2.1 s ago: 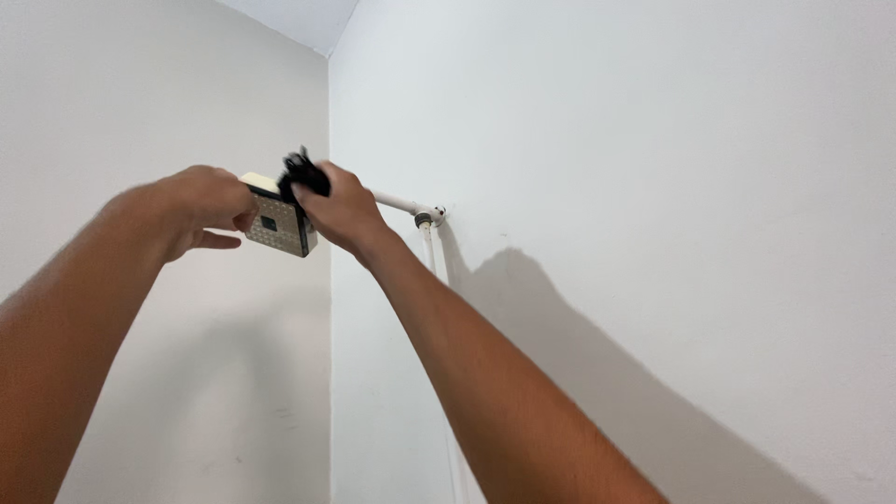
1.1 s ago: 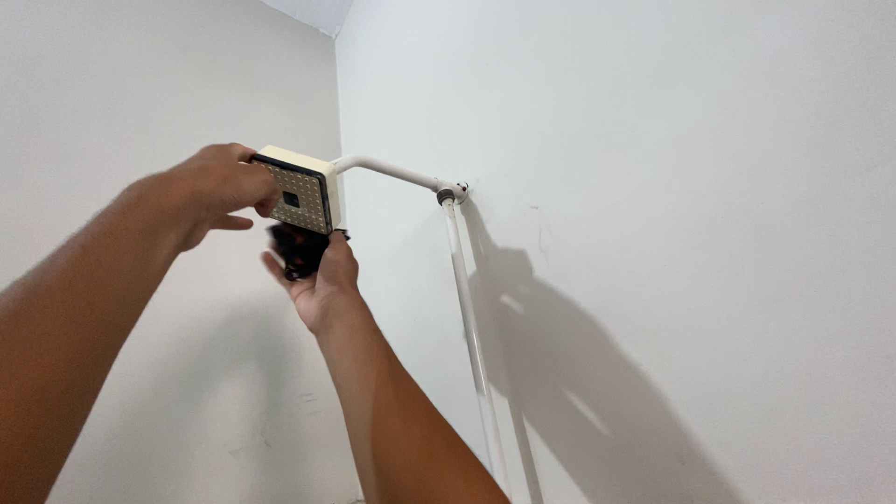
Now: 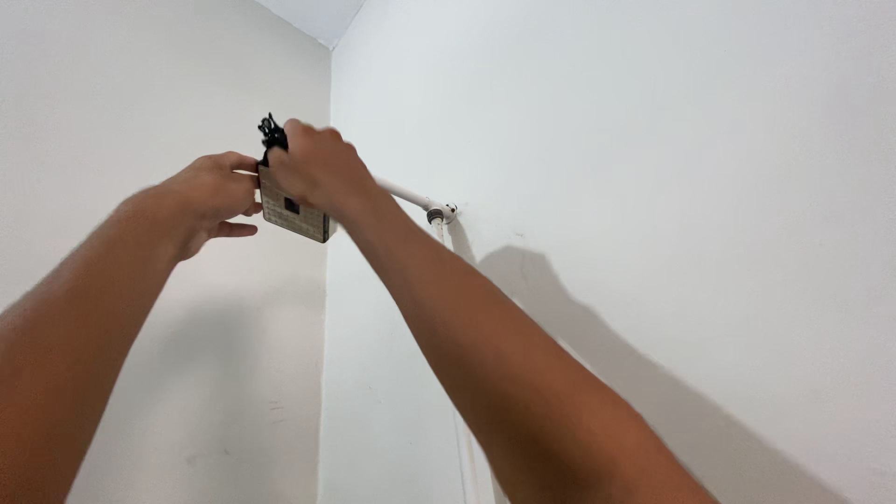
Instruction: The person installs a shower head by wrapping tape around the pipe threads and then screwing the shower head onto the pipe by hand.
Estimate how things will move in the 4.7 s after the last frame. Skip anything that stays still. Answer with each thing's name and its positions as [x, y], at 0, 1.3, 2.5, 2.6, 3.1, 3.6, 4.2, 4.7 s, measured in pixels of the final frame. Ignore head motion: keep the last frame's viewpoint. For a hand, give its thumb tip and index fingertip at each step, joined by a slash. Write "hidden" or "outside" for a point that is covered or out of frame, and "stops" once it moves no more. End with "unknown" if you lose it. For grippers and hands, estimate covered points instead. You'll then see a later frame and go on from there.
black cloth with lace trim: [274, 139] [267, 164] hidden hidden hidden [341, 230] [345, 246] [267, 197]
left hand: [248, 195]/[266, 173] [268, 156]/[272, 150] [274, 127]/[287, 145] [267, 123]/[298, 146] [301, 163]/[327, 178] [336, 192]/[364, 198] [322, 227]/[356, 244] [253, 180]/[280, 182]
right hand: [283, 157]/[290, 162] [291, 147]/[302, 95] [266, 108]/[296, 53] [265, 105]/[295, 53] [261, 108]/[287, 56] [254, 100]/[284, 54] [299, 157]/[283, 105] [269, 221]/[266, 165]

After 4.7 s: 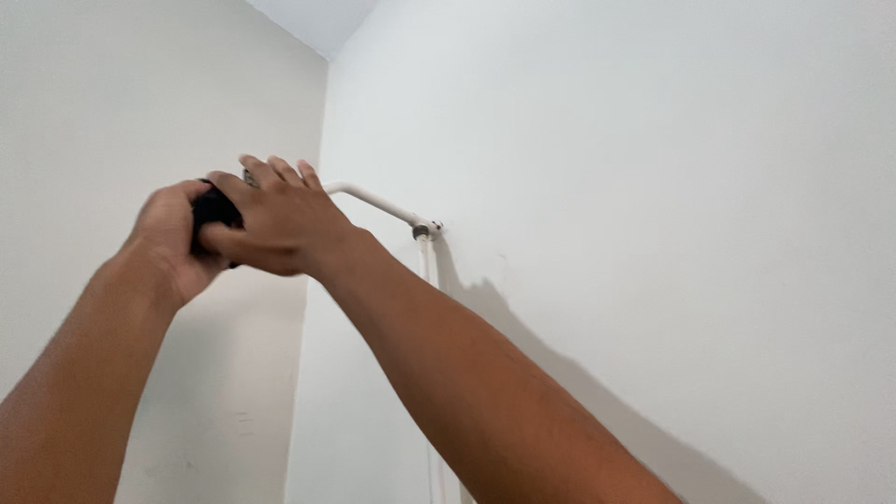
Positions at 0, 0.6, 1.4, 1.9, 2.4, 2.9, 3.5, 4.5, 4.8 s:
black cloth with lace trim: [214, 213] [235, 202] [244, 197] [228, 192] [246, 204] [266, 167] [269, 130] [271, 134] [268, 114]
left hand: [199, 195]/[230, 198] [197, 216]/[207, 220] [216, 243]/[248, 207] [216, 236]/[229, 203] [258, 216]/[224, 181] [272, 177]/[229, 146] [293, 140]/[262, 118] [288, 163]/[262, 121] [287, 160]/[267, 131]
right hand: [215, 238]/[215, 180] [249, 202]/[248, 193] [281, 228]/[242, 193] [234, 212]/[221, 170] [273, 206]/[217, 156] [280, 147]/[262, 134] [317, 131]/[286, 129] [277, 106]/[248, 94] [270, 94]/[252, 77]

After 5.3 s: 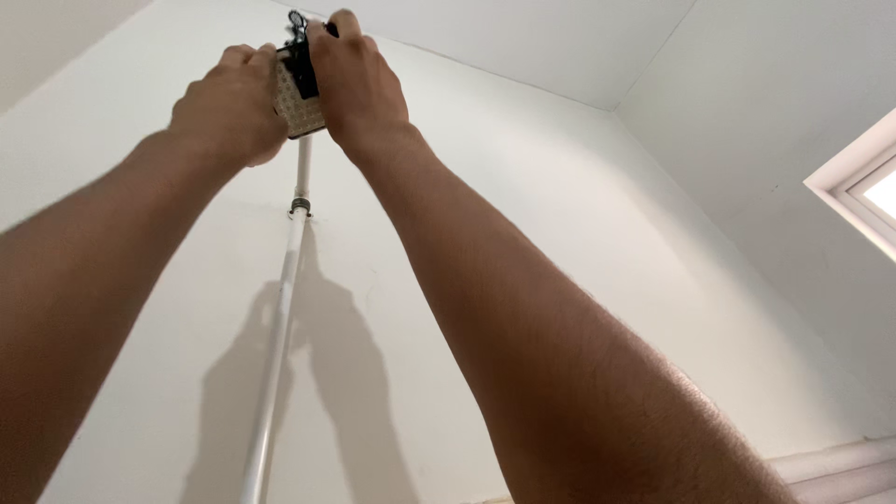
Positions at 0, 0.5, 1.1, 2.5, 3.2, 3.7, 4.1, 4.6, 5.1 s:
black cloth with lace trim: [302, 63] [307, 62] [306, 63] [302, 119] [329, 88] [308, 74] [280, 97] [326, 31] [379, 16]
left hand: [254, 133]/[262, 46] [257, 140]/[263, 61] [261, 147]/[268, 61] [296, 123]/[278, 134] [250, 144]/[253, 154] [251, 151]/[254, 162] [251, 136]/[246, 151] [267, 135]/[263, 148] [283, 152]/[283, 153]
right hand: [328, 79]/[321, 37] [333, 86]/[330, 33] [327, 72]/[329, 48] [318, 108]/[314, 102] [320, 132]/[326, 134] [305, 140]/[312, 141] [307, 90]/[307, 72] [359, 53]/[364, 48] [361, 33]/[382, 49]

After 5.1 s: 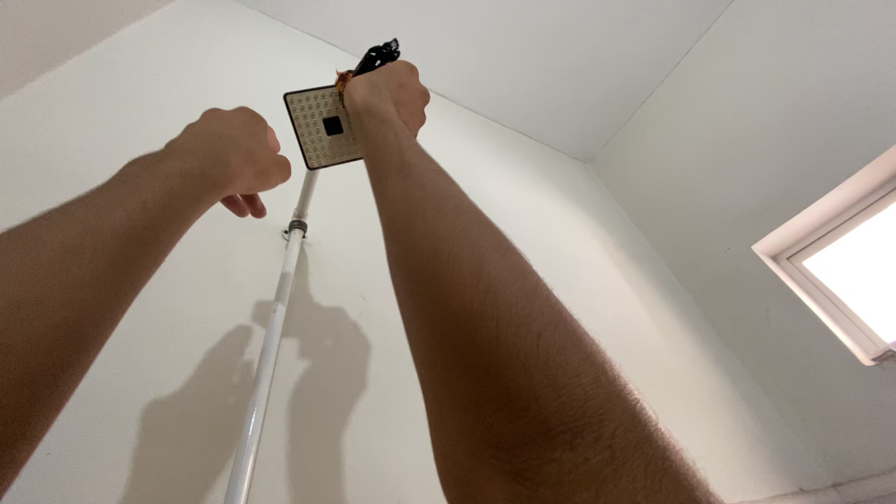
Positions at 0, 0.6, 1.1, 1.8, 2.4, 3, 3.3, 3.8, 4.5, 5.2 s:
black cloth with lace trim: [372, 63] [276, 127] [282, 252] [254, 299] [239, 326] [256, 284] [259, 255] [264, 226] [261, 281] [252, 323]
left hand: [263, 168]/[263, 168] [279, 190]/[272, 195] [271, 251]/[281, 245] [250, 329]/[238, 321] [247, 313]/[246, 316] [264, 263]/[258, 267] [251, 228]/[241, 233] [253, 213]/[251, 220] [261, 269]/[237, 266] [253, 321]/[228, 323]
right hand: [354, 74]/[371, 90] [318, 157]/[319, 140] [296, 248]/[292, 234] [257, 301]/[258, 306] [244, 314]/[249, 344] [265, 282]/[257, 293] [271, 266]/[257, 255] [256, 225]/[267, 231] [270, 265]/[281, 270] [243, 305]/[271, 311]

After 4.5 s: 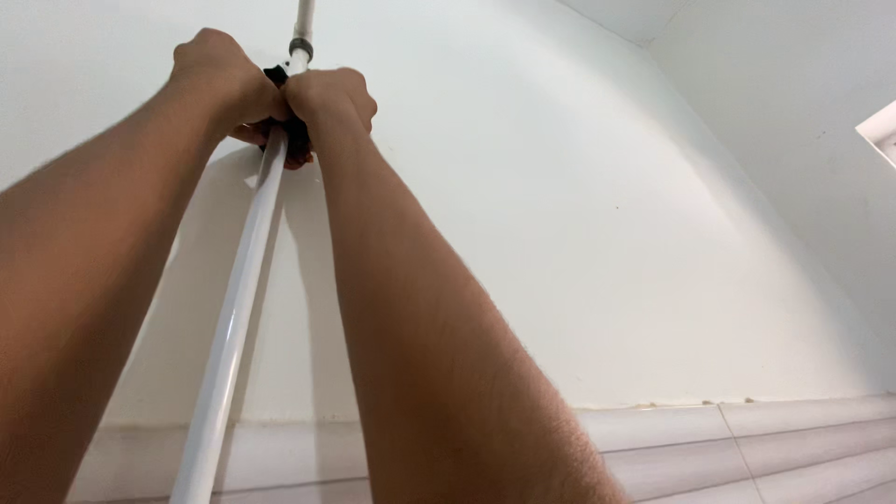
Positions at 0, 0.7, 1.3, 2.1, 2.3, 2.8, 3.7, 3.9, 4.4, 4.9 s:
black cloth with lace trim: [286, 123] [285, 172] [270, 166] [267, 189] [263, 222] [223, 282] [254, 188] [250, 212] [220, 290] [215, 292]
left hand: [284, 109]/[256, 107] [284, 166]/[259, 170] [292, 151]/[275, 161] [279, 210]/[273, 181] [257, 232]/[249, 227] [214, 289]/[216, 293] [249, 196]/[242, 200] [244, 221]/[236, 224] [214, 303]/[217, 305] [209, 302]/[210, 302]
right hand: [292, 99]/[306, 110] [271, 151]/[305, 163] [294, 118]/[297, 128] [281, 175]/[287, 190] [266, 222]/[264, 232] [244, 288]/[239, 270] [263, 180]/[264, 178] [265, 206]/[267, 200] [241, 289]/[238, 272] [231, 285]/[229, 275]

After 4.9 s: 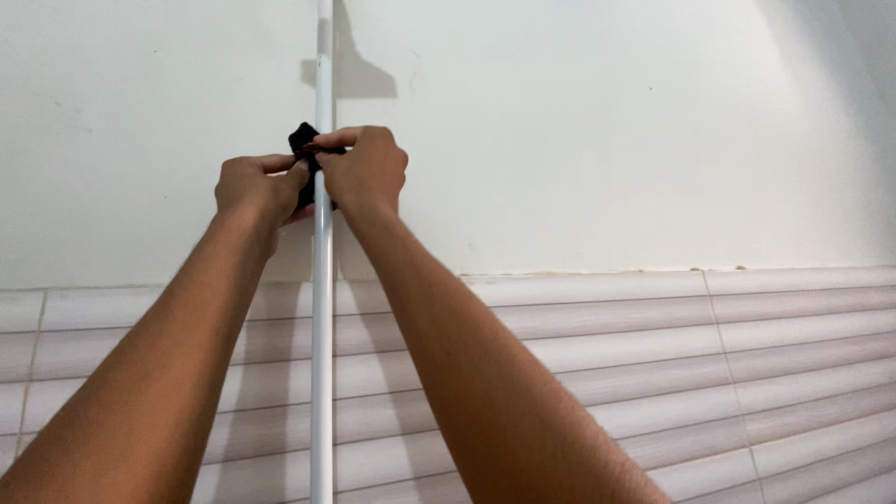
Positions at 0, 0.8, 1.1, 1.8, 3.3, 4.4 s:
black cloth with lace trim: [308, 160] [301, 199] [289, 293] outside outside outside
left hand: [305, 168]/[304, 168] [300, 210]/[297, 211] [291, 300]/[290, 303] outside outside outside
right hand: [319, 154]/[315, 146] [315, 195]/[311, 188] [312, 281]/[304, 267] outside/[291, 496] outside outside

